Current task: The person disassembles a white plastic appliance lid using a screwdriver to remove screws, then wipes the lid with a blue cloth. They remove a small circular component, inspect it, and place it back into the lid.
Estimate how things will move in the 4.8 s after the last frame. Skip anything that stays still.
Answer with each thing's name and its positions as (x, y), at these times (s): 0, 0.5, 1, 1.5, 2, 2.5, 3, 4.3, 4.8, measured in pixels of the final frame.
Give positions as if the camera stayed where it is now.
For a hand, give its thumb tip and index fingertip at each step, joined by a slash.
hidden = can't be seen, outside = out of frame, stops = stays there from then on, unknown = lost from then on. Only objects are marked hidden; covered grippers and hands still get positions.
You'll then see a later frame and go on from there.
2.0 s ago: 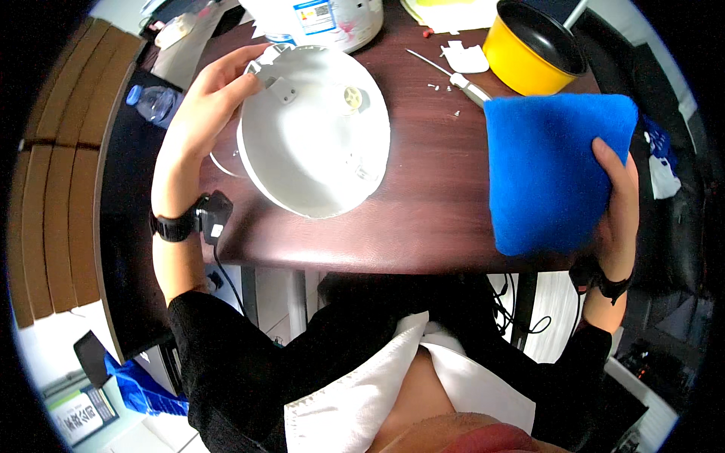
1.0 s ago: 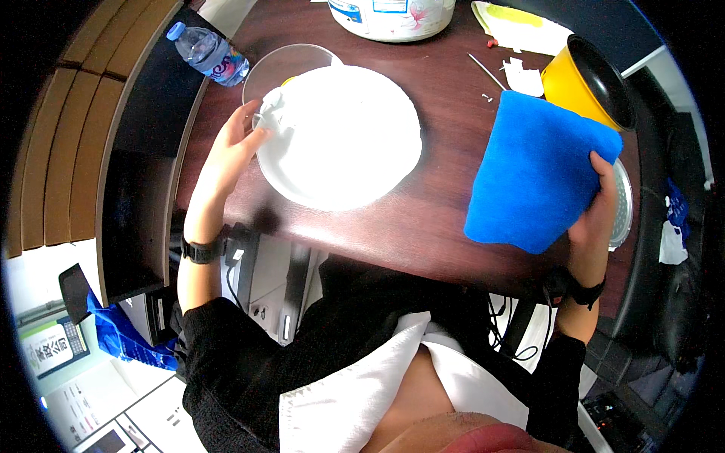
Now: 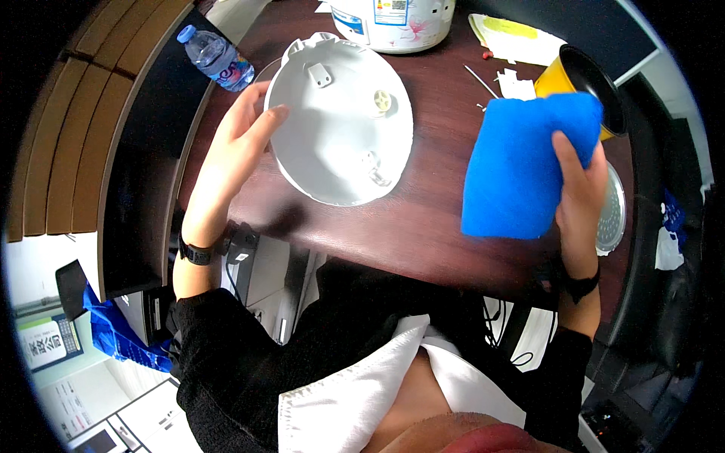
white plastic rice cooker lid: (340, 121) (345, 110) (347, 106) (347, 108) (352, 107) (353, 112) (349, 105) (380, 69) (385, 61)
blue cloth: (521, 165) (432, 152) (433, 159) (433, 175) (399, 213) (421, 229) (464, 144) (505, 219) (505, 219)
small white steam valve body: (384, 102) (388, 113) (388, 110) (387, 111) (390, 109) (392, 115) (387, 110) (445, 95) (456, 89)
left hand: (281, 105)/(288, 90) (314, 67)/(328, 38) (305, 69)/(326, 34) (302, 75)/(324, 37) (307, 76)/(332, 37) (308, 73)/(336, 33) (325, 50)/(350, 28) (309, 8)/outside outside
right hand: (559, 136)/(558, 121) (385, 84)/(399, 64) (400, 120)/(409, 103) (388, 128)/(396, 133) (365, 169)/(389, 161) (379, 201)/(389, 185) (464, 121)/(474, 91) (438, 98)/(446, 82) (436, 97)/(456, 73)

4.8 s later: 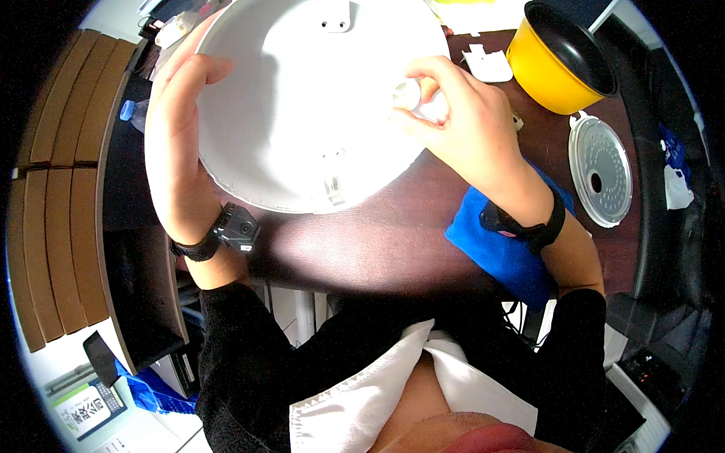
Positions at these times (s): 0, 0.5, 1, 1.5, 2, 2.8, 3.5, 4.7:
white plastic rice cooker lid: (321, 97) (317, 102) (301, 98) (319, 94) (329, 93) (331, 91) (334, 88) (427, 104)
small white steam valve body: (417, 97) (416, 103) (428, 85) (424, 91) (422, 87) (428, 73) (437, 77) (446, 24)
left hand: (209, 53)/(231, 16) (196, 66)/(218, 33) (193, 58)/(212, 26) (218, 56)/(219, 20) (246, 51)/(248, 8) unknown
right hand: (396, 114)/(412, 78) (404, 118)/(408, 85) (411, 106)/(416, 70) (407, 105)/(418, 73) (407, 103)/(419, 70) (414, 94)/(428, 53) (424, 91)/(440, 59) (514, 38)/(455, 35)

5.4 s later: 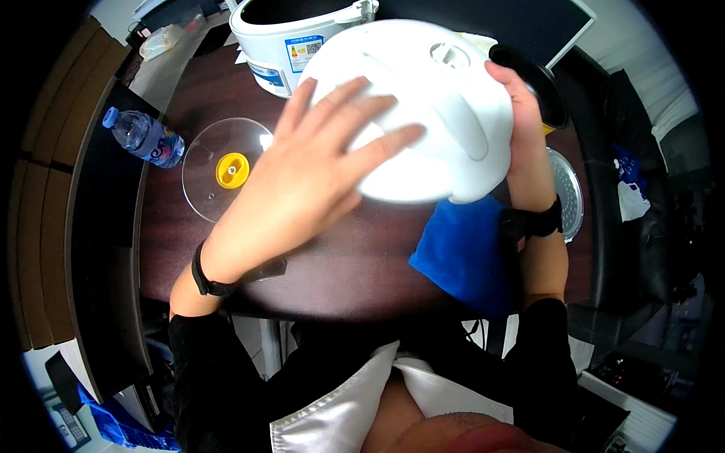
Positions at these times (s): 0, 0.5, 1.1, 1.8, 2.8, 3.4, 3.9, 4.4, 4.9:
white plastic rice cooker lid: (408, 111) (446, 82) (420, 100) (375, 126) (367, 162) (360, 147) (368, 147) (381, 142) (402, 142)
small white steam valve body: (450, 55) (500, 31) (463, 54) (423, 76) (413, 114) (399, 101) (399, 101) (395, 104) (396, 111)
round white valve cap: hidden (344, 170) (323, 189) hidden hidden hidden hidden (284, 123) (347, 115)
left hand: (349, 182)/(420, 136) (347, 184)/(353, 144) (304, 198)/(323, 169) (247, 89)/(282, 94) (250, 121)/(298, 116) (256, 119)/(292, 112) (258, 112)/(289, 116) (338, 129)/(329, 85) (384, 115)/(378, 94)
right hand: (490, 67)/(448, 64) (548, 73)/(512, 53) (501, 71)/(469, 59) (475, 83)/(429, 73) (447, 117)/(409, 112) (464, 96)/(412, 95) (439, 107)/(401, 98) (434, 115)/(403, 98) (434, 124)/(411, 96)

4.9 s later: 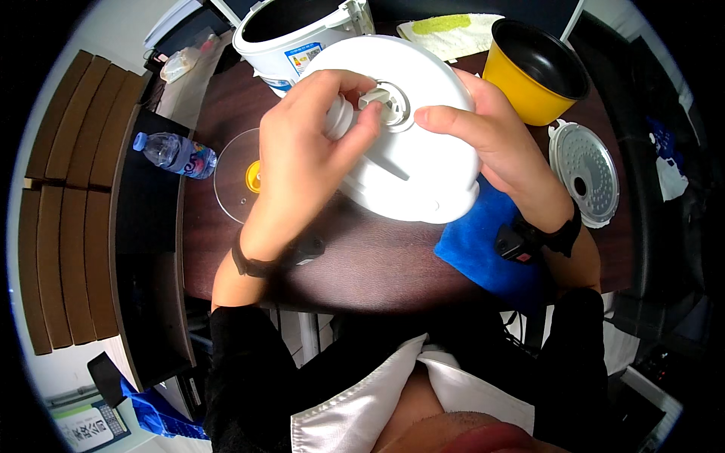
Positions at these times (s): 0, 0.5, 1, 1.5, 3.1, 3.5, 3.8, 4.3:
white plastic rice cooker lid: (397, 134) (396, 128) (390, 131) (396, 116) (395, 128) (384, 115) (385, 117) (329, 136)
small white steam valve body: (385, 104) (387, 100) (382, 107) (371, 104) (397, 94) (398, 96) (433, 60) (462, 52)
round white valve cap: (338, 117) (342, 121) (354, 126) (344, 121) (364, 150) (361, 154) (332, 140) (260, 162)
left hand: (375, 110)/(364, 91) (370, 111)/(357, 105) (377, 113)/(363, 107) (371, 104)/(353, 101) (364, 111)/(383, 118) (370, 117)/(381, 113) (345, 100)/(360, 108) (265, 118)/(293, 124)
right hand: (419, 111)/(402, 86) (421, 108)/(403, 81) (412, 114)/(398, 83) (434, 82)/(399, 76) (398, 118)/(393, 69) (396, 115)/(398, 76) (429, 76)/(433, 38) (453, 51)/(460, 19)

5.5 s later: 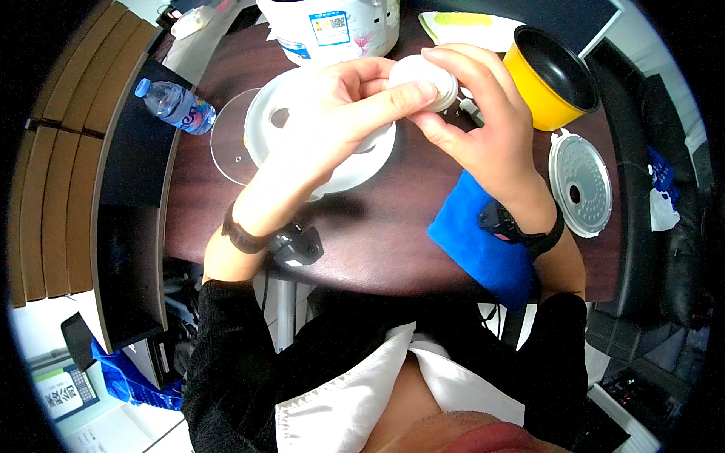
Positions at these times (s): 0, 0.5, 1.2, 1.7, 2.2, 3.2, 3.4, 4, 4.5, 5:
small white steam valve body: (425, 85) (425, 71) (434, 65) (435, 71) (438, 75) (423, 62) (427, 64) (427, 71) stops
round white valve cap: hidden (380, 114) (373, 86) (384, 110) (384, 112) (376, 91) (379, 93) (379, 69) (392, 68) (394, 63)
left hand: (423, 91)/(416, 80) (431, 74)/(431, 60) (431, 70)/(433, 52) (417, 61)/(435, 53) (422, 64)/(437, 55) (428, 97)/(424, 45) (428, 97)/(431, 46) (402, 81)/(392, 5) (425, 86)/(415, 36) (428, 87)/(415, 24)
right hand: (415, 109)/(429, 54) (430, 93)/(436, 44) (456, 64)/(444, 43) (465, 67)/(433, 47) (468, 67)/(433, 47) (470, 54)/(419, 37) (469, 56)/(423, 37) (445, 72)/(417, 48) (474, 63)/(416, 51) (454, 77)/(415, 53)

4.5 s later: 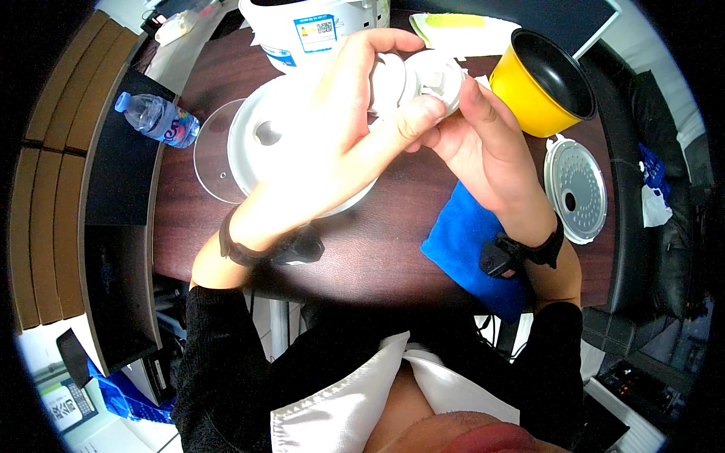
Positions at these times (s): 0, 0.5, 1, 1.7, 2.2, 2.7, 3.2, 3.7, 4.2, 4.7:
small white steam valve body: (434, 83) (431, 87) (442, 89) (456, 77) (454, 83) (447, 85) (432, 87) (426, 109) (428, 111) (461, 81)
round white valve cap: (387, 83) (390, 78) (413, 84) (416, 72) (411, 73) (405, 75) (399, 83) (421, 82) (424, 82) (424, 75)
left hand: (425, 105)/(413, 45) (429, 106)/(415, 32) (419, 119)/(426, 33) (410, 106)/(407, 41) (420, 89)/(409, 64) (419, 89)/(395, 94) (428, 111)/(405, 114) (434, 141)/(418, 52) (429, 137)/(414, 57) (426, 127)/(429, 37)
right hand: (481, 79)/(413, 62) (458, 95)/(412, 63) (458, 94)/(417, 63) (481, 76)/(443, 49) (469, 101)/(466, 70) (444, 120)/(460, 78) (418, 140)/(442, 81) (420, 145)/(436, 71) (432, 142)/(441, 65) (501, 69)/(434, 58)

